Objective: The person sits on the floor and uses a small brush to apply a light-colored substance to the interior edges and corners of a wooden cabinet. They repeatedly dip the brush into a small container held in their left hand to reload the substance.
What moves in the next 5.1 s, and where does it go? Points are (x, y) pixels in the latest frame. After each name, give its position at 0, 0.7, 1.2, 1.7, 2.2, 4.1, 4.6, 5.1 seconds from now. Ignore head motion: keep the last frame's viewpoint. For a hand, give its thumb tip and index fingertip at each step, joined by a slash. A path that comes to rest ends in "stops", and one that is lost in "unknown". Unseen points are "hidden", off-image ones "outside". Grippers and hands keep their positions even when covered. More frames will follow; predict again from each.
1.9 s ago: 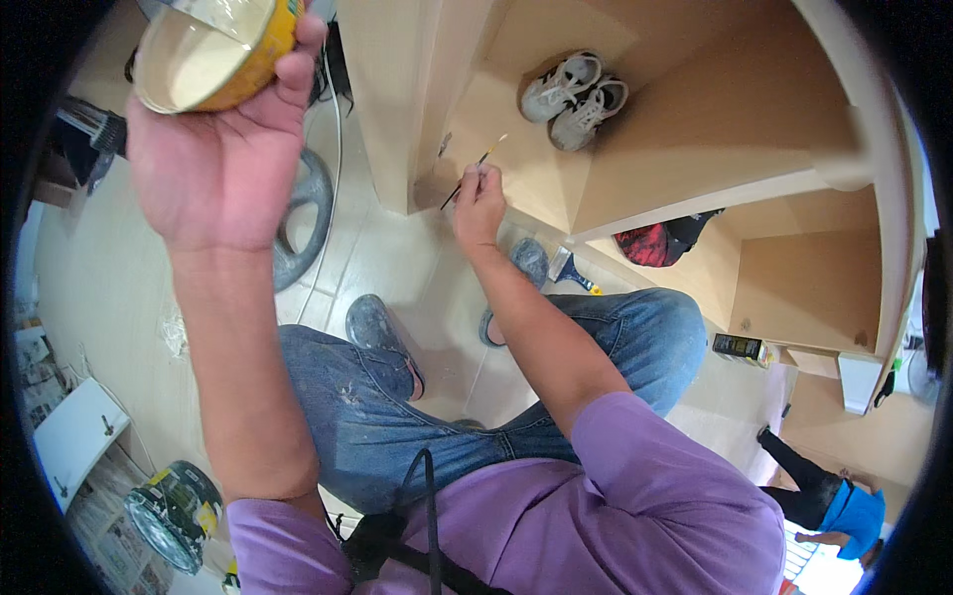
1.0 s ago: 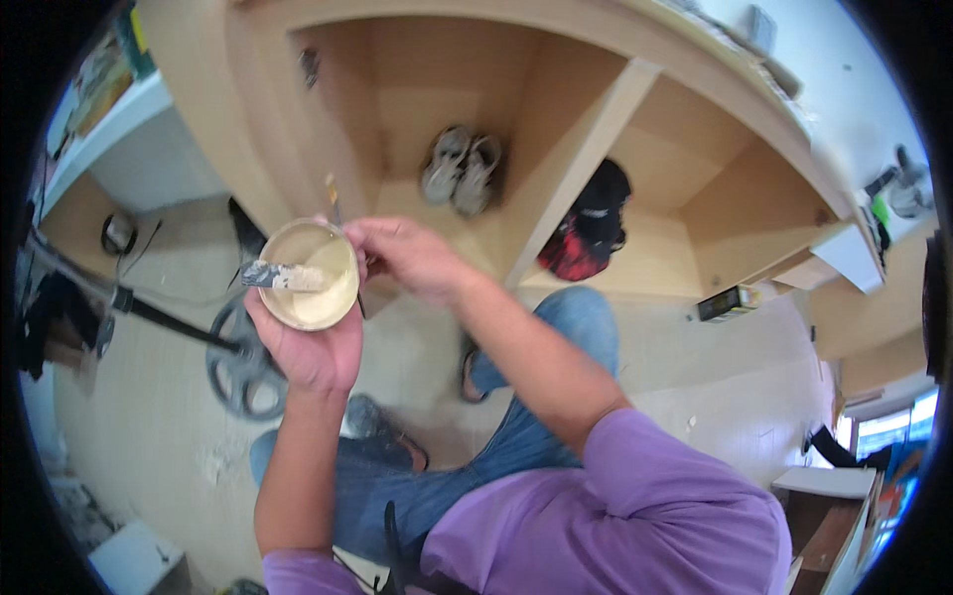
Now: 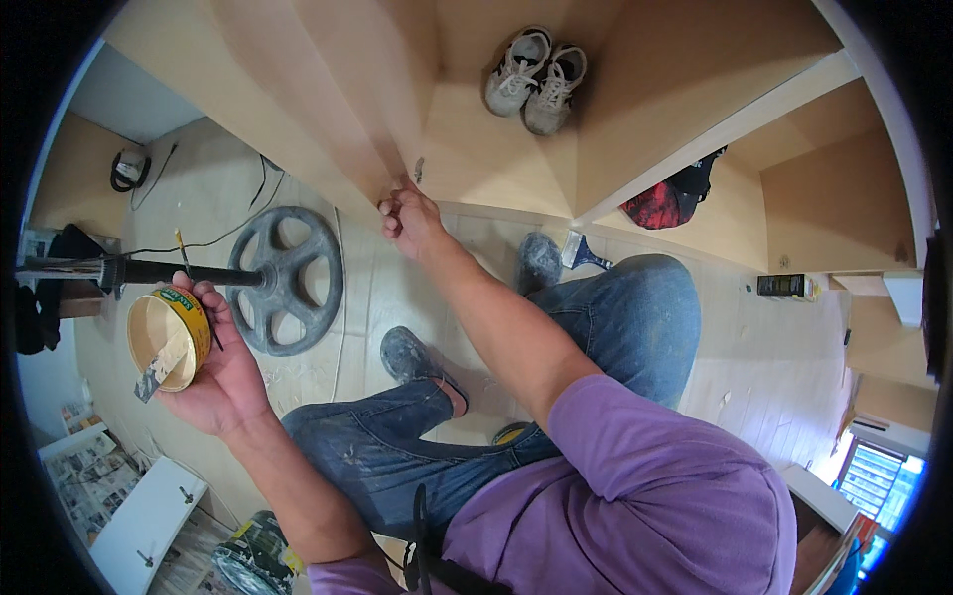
yellow paint cup with stirrer: (168, 339) (173, 330) (175, 321) (181, 301) (174, 311) (224, 262) (309, 310) (448, 269)
thin black-handled paintbrush: (192, 283) (193, 269) (195, 264) (196, 245) (196, 252) hidden (356, 238) (479, 197)
left hand: (147, 357)/(164, 286) (143, 352)/(161, 283) (145, 343)/(162, 277) (151, 329)/(163, 265) (147, 328)/(167, 266) (185, 291)/(216, 225) (249, 311)/(311, 245) (375, 260)/(433, 224)
right hand: (399, 194)/(394, 178) (383, 186)/(387, 154) (381, 178)/(379, 151) (385, 150)/(361, 123) (709, 154)/(679, 112) unknown

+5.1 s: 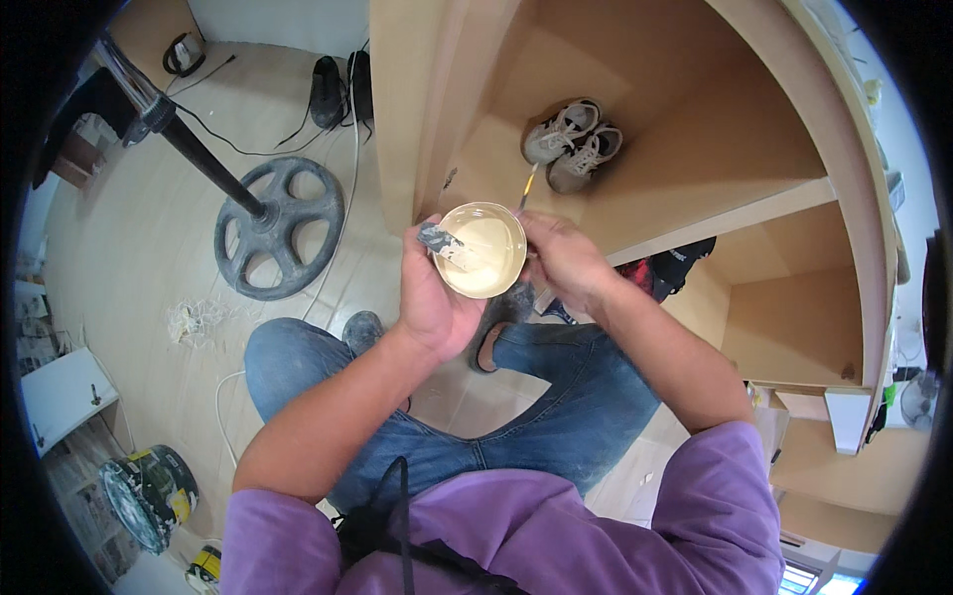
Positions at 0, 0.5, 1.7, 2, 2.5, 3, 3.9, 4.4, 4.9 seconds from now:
yellow paint cup with stirrer: (479, 250) (492, 272) (503, 277) (504, 279) (505, 276) (502, 274) (497, 271) (497, 269) (472, 241)
thin black-handled paintbrush: (523, 205) (491, 205) (461, 194) (459, 203) (464, 197) (463, 198) (464, 201) (467, 190) (451, 195)
left hand: (423, 218)/(481, 210) (435, 235)/(501, 234) (458, 233)/(523, 237) (452, 236)/(520, 241) (451, 233)/(519, 237) (456, 229)/(518, 233) (447, 225)/(511, 229) (441, 224)/(510, 229) (401, 204)/(469, 191)
right hand: (517, 205)/(500, 232) (485, 204)/(492, 213) (455, 183)/(460, 198) (453, 190)/(460, 205) (456, 186)/(463, 201) (457, 186)/(464, 198) (458, 189)/(464, 199) (460, 177)/(464, 187) (461, 205)/(459, 206)

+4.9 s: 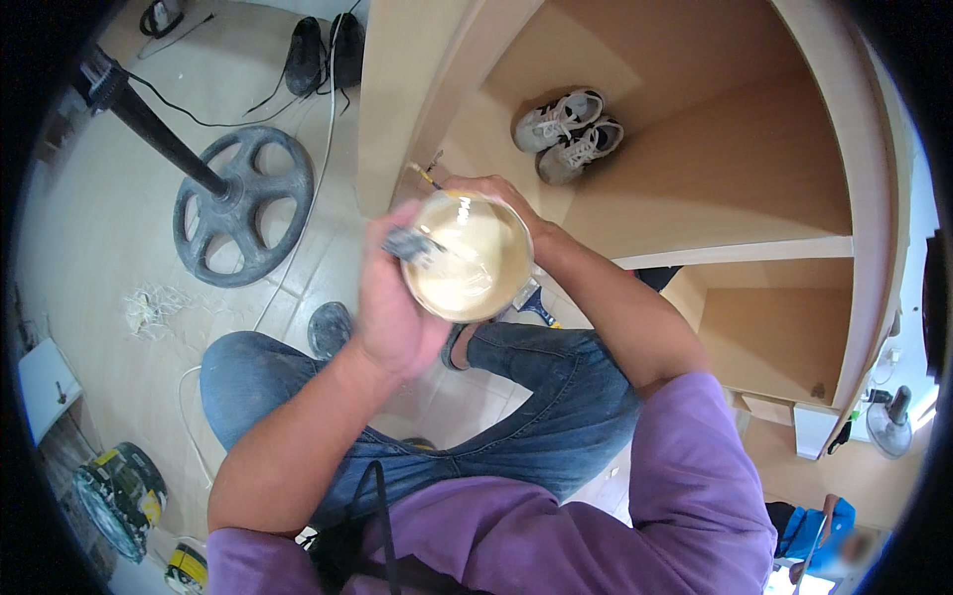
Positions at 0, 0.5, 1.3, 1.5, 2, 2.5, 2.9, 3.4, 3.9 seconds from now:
yellow paint cup with stirrer: (468, 256) (292, 150) (449, 241) (451, 242) (455, 248) (457, 245) (449, 241) (433, 219) (234, 52)
thin black-handled paintbrush: (436, 184) (617, 145) (586, 216) (549, 224) (568, 215) (591, 217) (562, 221) (617, 199) (481, 185)
left hand: (384, 205)/(467, 193) (228, 152)/(318, 96) (388, 205)/(465, 201) (393, 209)/(465, 204) (394, 207)/(468, 206) (394, 205)/(467, 202) (395, 206)/(464, 203) (374, 188)/(450, 180) (184, 6)/outside
right hand: (447, 197)/(444, 198) (638, 190)/(597, 151) (552, 236)/(548, 224) (527, 249)/(521, 230) (537, 236)/(533, 223) (552, 232)/(552, 225) (532, 240)/(524, 238) (606, 203)/(595, 184) (478, 190)/(480, 185)

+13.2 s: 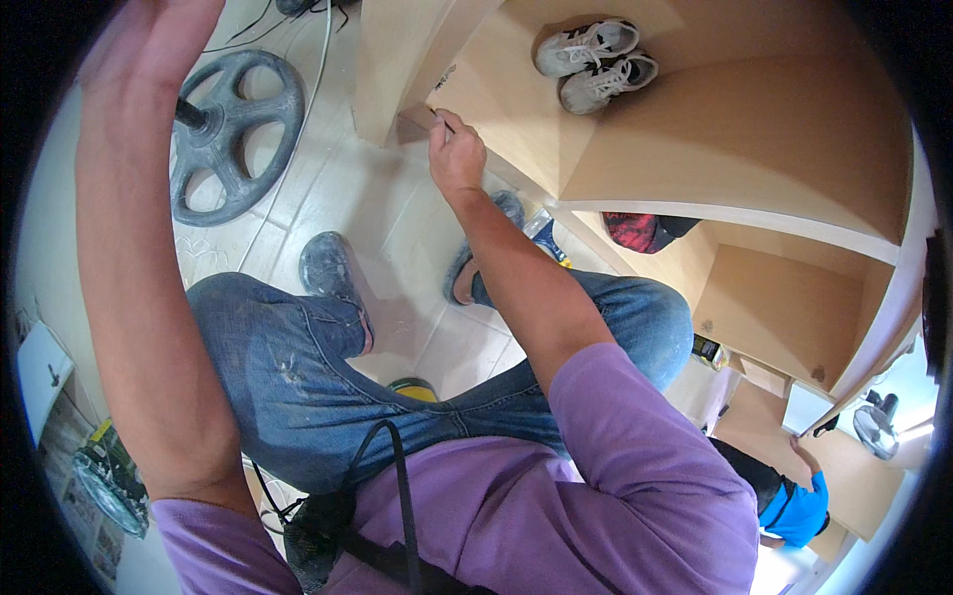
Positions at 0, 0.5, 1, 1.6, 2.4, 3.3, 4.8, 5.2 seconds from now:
thin black-handled paintbrush: (444, 122) (456, 114) (427, 165) (412, 140) (411, 132) (447, 139) hidden hidden
right hand: (439, 120)/(441, 112) (450, 113)/(450, 106) (431, 139)/(422, 144) (418, 118)/(424, 119) (419, 111)/(424, 112) (453, 106)/(439, 105) (486, 254)/(487, 247) (414, 166)/(421, 161)

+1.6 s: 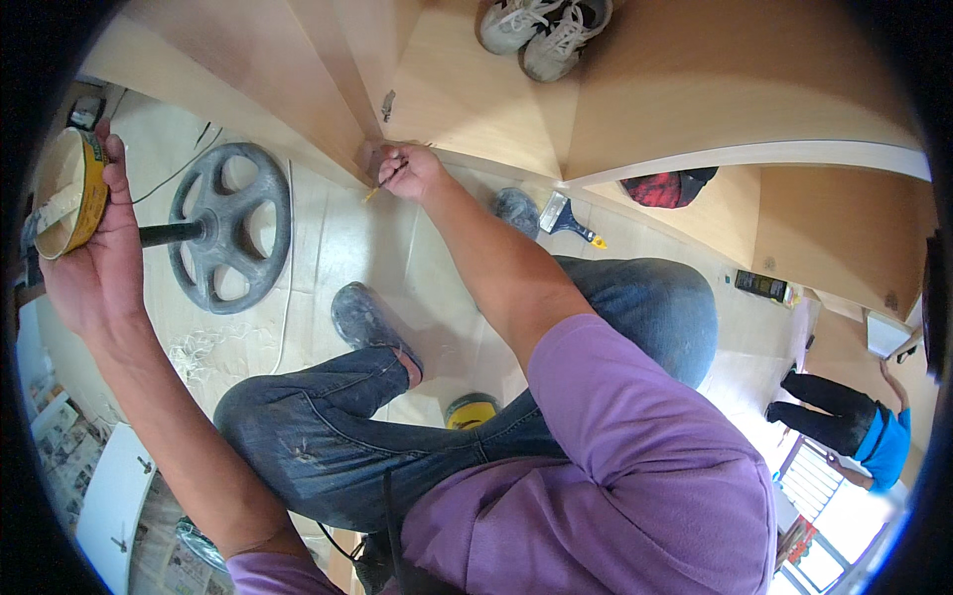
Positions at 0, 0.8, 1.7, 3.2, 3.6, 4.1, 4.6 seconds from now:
yellow paint cup with stirrer: (71, 193) (70, 190) (67, 182) (50, 207) (54, 197) (61, 237) (209, 247)
thin black-handled paintbrush: (395, 173) (389, 167) (424, 162) hidden hidden (534, 70) (554, 78)
right hand: (392, 149)/(397, 149) (390, 143)/(394, 143) (415, 128)/(402, 132) (511, 257)/(511, 249) (384, 214)/(395, 202) unknown

